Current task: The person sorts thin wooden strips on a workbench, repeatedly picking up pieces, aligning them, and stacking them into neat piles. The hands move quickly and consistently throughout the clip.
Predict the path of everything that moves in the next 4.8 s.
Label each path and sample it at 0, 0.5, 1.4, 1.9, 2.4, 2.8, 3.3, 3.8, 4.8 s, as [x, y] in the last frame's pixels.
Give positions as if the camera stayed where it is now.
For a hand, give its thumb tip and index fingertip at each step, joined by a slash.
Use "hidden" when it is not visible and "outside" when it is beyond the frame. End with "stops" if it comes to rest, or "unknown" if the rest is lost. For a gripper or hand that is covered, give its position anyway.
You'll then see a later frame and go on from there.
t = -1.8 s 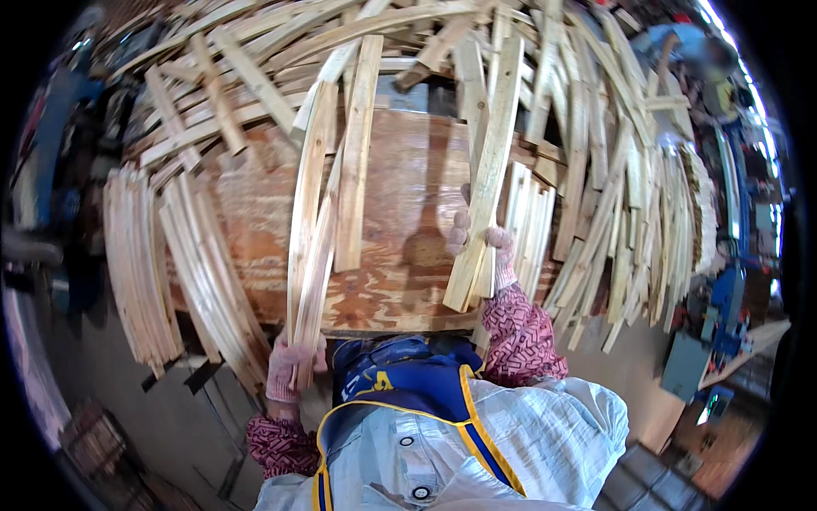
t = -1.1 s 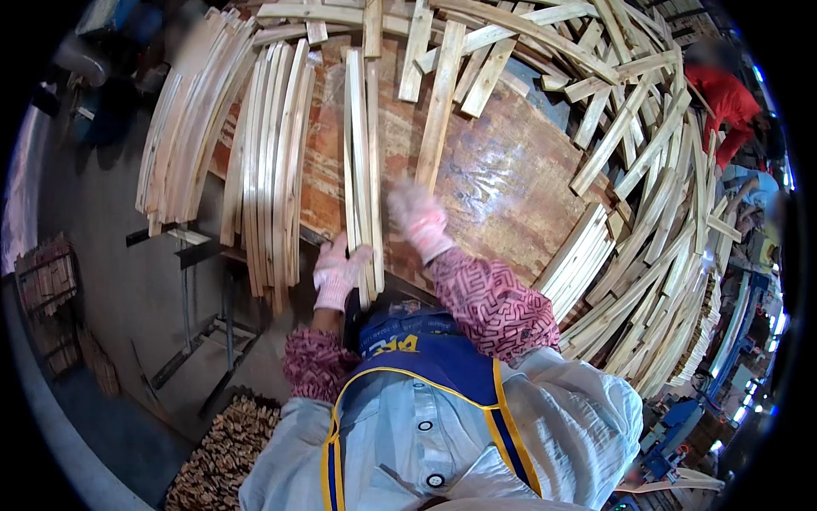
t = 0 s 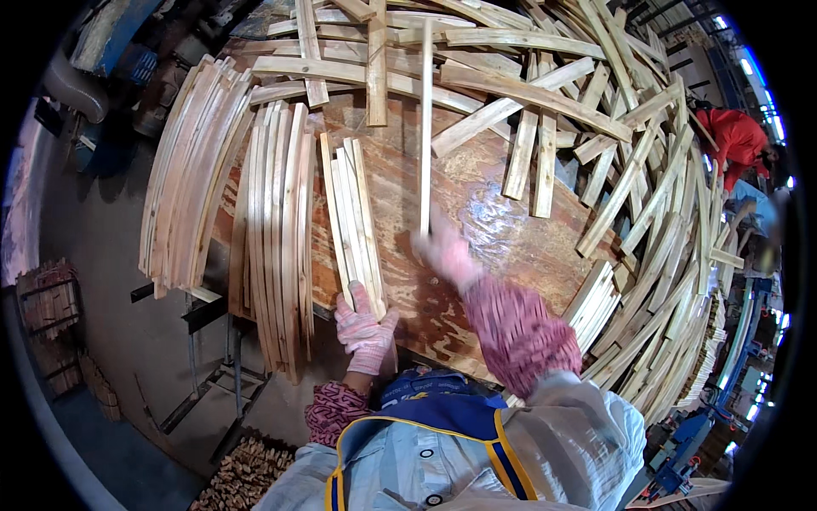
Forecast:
small bunch of pale wooden strips: [354, 224] [362, 215] [373, 217] [364, 218] [372, 212] stops
pale wooden strip: [426, 128] [384, 234] hidden hidden hidden hidden hidden hidden hidden
tan wooden strip: [377, 64] [382, 31] [693, 395] hidden hidden hidden hidden hidden hidden
brownish wooden strip: [536, 100] [536, 100] [550, 103] [557, 105] [563, 129] [580, 122] [530, 116] [534, 223] [432, 276]
whitish wooden strip: [513, 106] [513, 106] [513, 106] [513, 106] [536, 98] [543, 161] [449, 216] [361, 280] [317, 246]
left hand: [396, 313]/[350, 283] [398, 298]/[356, 267] [393, 287]/[361, 250] [386, 300]/[348, 267] [464, 155]/[463, 131] [495, 232]/[493, 223] [424, 305]/[429, 303] [357, 334]/[362, 314] [331, 319]/[317, 283]
right hand: [414, 241]/[425, 210] [352, 123]/[384, 100] [658, 402]/[676, 411] [556, 134]/[566, 106] [546, 201]/[564, 190] [530, 183]/[560, 169] [492, 152]/[524, 142] [503, 275]/[550, 248] [416, 307]/[440, 280]

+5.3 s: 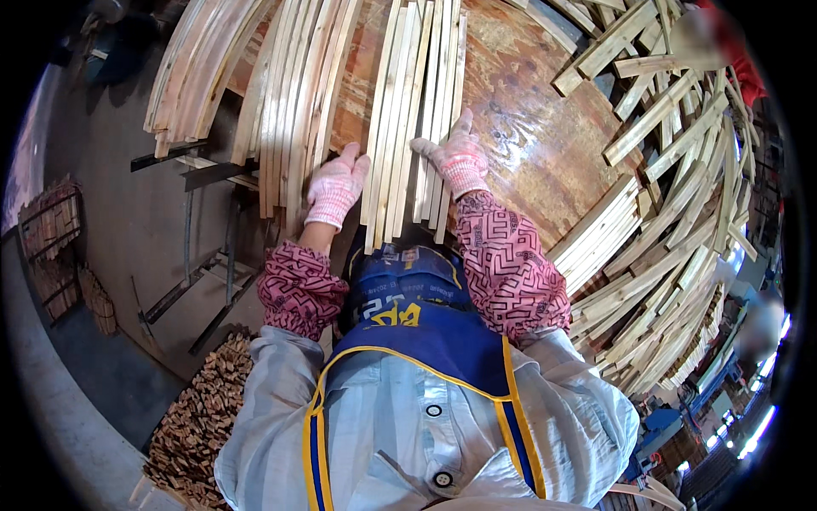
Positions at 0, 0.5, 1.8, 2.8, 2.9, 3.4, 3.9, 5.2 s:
bundle of pale wooden strips: [595, 236] [595, 236] [595, 236] [595, 236] [595, 236] [595, 236] [595, 236] [575, 249]
small bunch of pale wooden strips: [393, 121] [417, 124] [401, 122] [409, 130] [420, 129] [445, 97] [431, 139] [430, 133]
curved pale wooden strip: hidden hidden [362, 133] [411, 111] [431, 61] [351, 99] [339, 113] [339, 113]
left hand: [365, 160]/[350, 147] [375, 204]/[370, 179] [372, 211]/[358, 174] [379, 206]/[366, 173] [394, 212]/[371, 176] [407, 221]/[389, 185] [397, 213]/[387, 187] [450, 164]/[412, 117]
right hand: [414, 146]/[470, 117] [434, 200]/[446, 176] [353, 151]/[391, 129] [414, 152]/[421, 136] [461, 127]/[471, 111] [349, 60]/[345, 40] [471, 182]/[475, 179] [549, 270]/[578, 281]

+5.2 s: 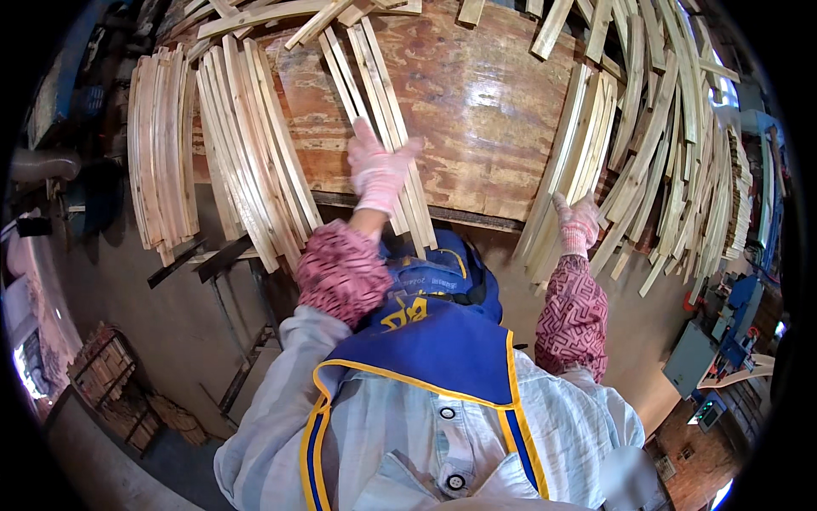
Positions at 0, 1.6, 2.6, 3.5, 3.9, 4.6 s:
small bunch of pale wooden strips: [379, 128] [352, 155] [365, 166] [360, 166] [356, 171] [353, 163]
reddish wooden strip: hidden hidden hidden [348, 171] [325, 186] [344, 174]
curved yellowish wooden strip: hidden hidden [398, 153] [426, 157] [445, 177] [335, 166]
left hand: [409, 145]/[355, 122] [359, 238]/[364, 218] [368, 240]/[355, 212] [367, 215]/[349, 191] [313, 221]/[338, 216] [360, 210]/[344, 189]
right hand: [556, 197]/[591, 195] [396, 173]/[403, 157] [387, 186]/[400, 158] [419, 180]/[425, 152] [447, 199]/[442, 176] [352, 209]/[365, 146]

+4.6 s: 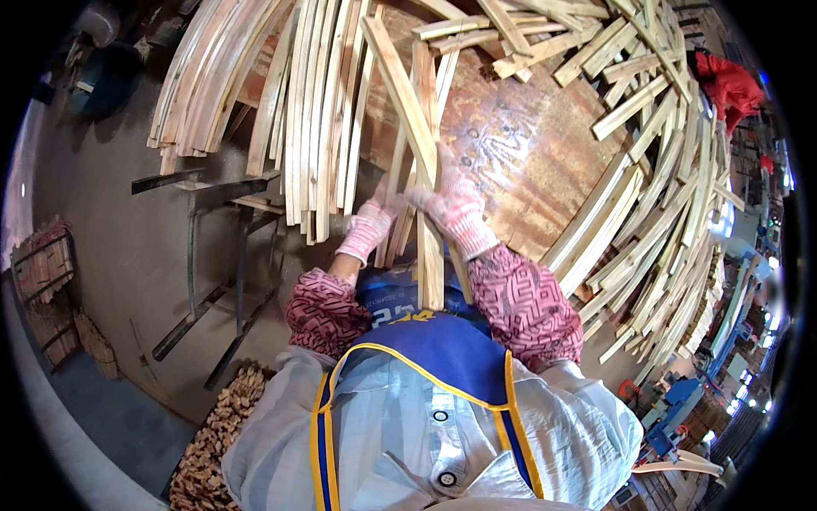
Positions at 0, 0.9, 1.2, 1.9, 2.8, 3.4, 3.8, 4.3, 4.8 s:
small bunch of pale wooden strips: [415, 153] [428, 135] stops
reddish wooden strip: [398, 160] [314, 139] [208, 237] [239, 191] hidden hidden hidden hidden hidden
curved yellowish wooden strip: [419, 147] [419, 94] [431, 98] [418, 118] [381, 125] [364, 115] hidden hidden hidden
few yellowish wooden strips: hidden hidden hidden hidden hidden hidden [611, 223] [605, 220] [582, 164]
left hand: [400, 200]/[390, 174] [212, 189]/[200, 167] [242, 247]/[243, 253] [251, 213]/[249, 212] [340, 140]/[297, 108] [335, 134]/[300, 99] [407, 171]/[396, 128] [417, 192]/[411, 149] [516, 213]/[502, 153]
right hand: [413, 194]/[446, 143] [408, 143]/[413, 112] [424, 121]/[433, 110] [415, 134]/[413, 142] [369, 136]/[380, 136] [488, 171]/[501, 156] [576, 253]/[604, 274] [577, 240]/[594, 258] [551, 165]/[561, 172]

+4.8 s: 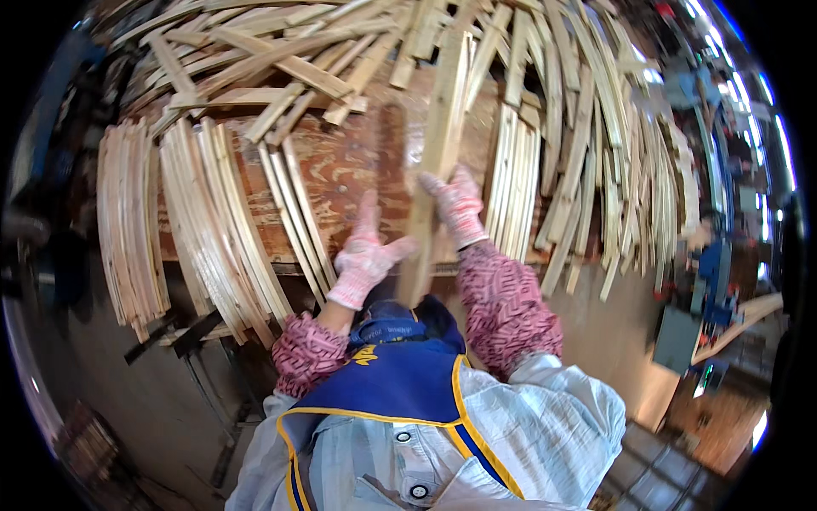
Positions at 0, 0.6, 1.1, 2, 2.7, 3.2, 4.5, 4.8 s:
small bunch of pale wooden strips: [300, 217] [300, 217] [300, 217] [300, 217] [300, 217] [301, 230] [257, 218] [236, 217]
few yellowish wooden strips: [440, 153] [285, 209] [293, 202] [277, 222] [257, 217] [261, 230] [261, 230] hidden
left hand: [402, 240]/[362, 196] [324, 269]/[312, 252] [338, 276]/[320, 249] [312, 266]/[282, 245] [268, 276]/[220, 263] [274, 269]/[236, 249] [256, 268]/[236, 260] [259, 269]/[242, 262]
right hand: [411, 177]/[432, 171] [286, 157]/[293, 146] [270, 116]/[278, 109] [269, 237]/[271, 212] [219, 219]/[243, 190] [300, 247]/[311, 203] [277, 295]/[295, 296] [273, 284]/[280, 269]

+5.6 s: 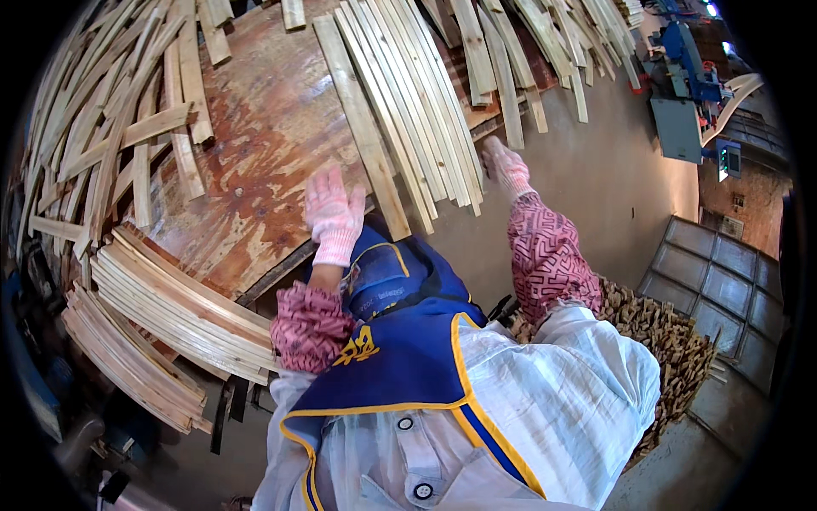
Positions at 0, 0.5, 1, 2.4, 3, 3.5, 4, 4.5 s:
bundle of pale wooden strips: [402, 109] [390, 100] [382, 119] [653, 76] outside outside outside outside
left hand: [356, 190]/[329, 166] [372, 182]/[345, 156] [377, 225]/[341, 178] [657, 115]/[635, 73] outside outside outside outside
right hand: [489, 139]/[486, 148] [430, 165]/[433, 156] [405, 212]/[412, 156] [668, 120]/[664, 104] outside outside outside outside

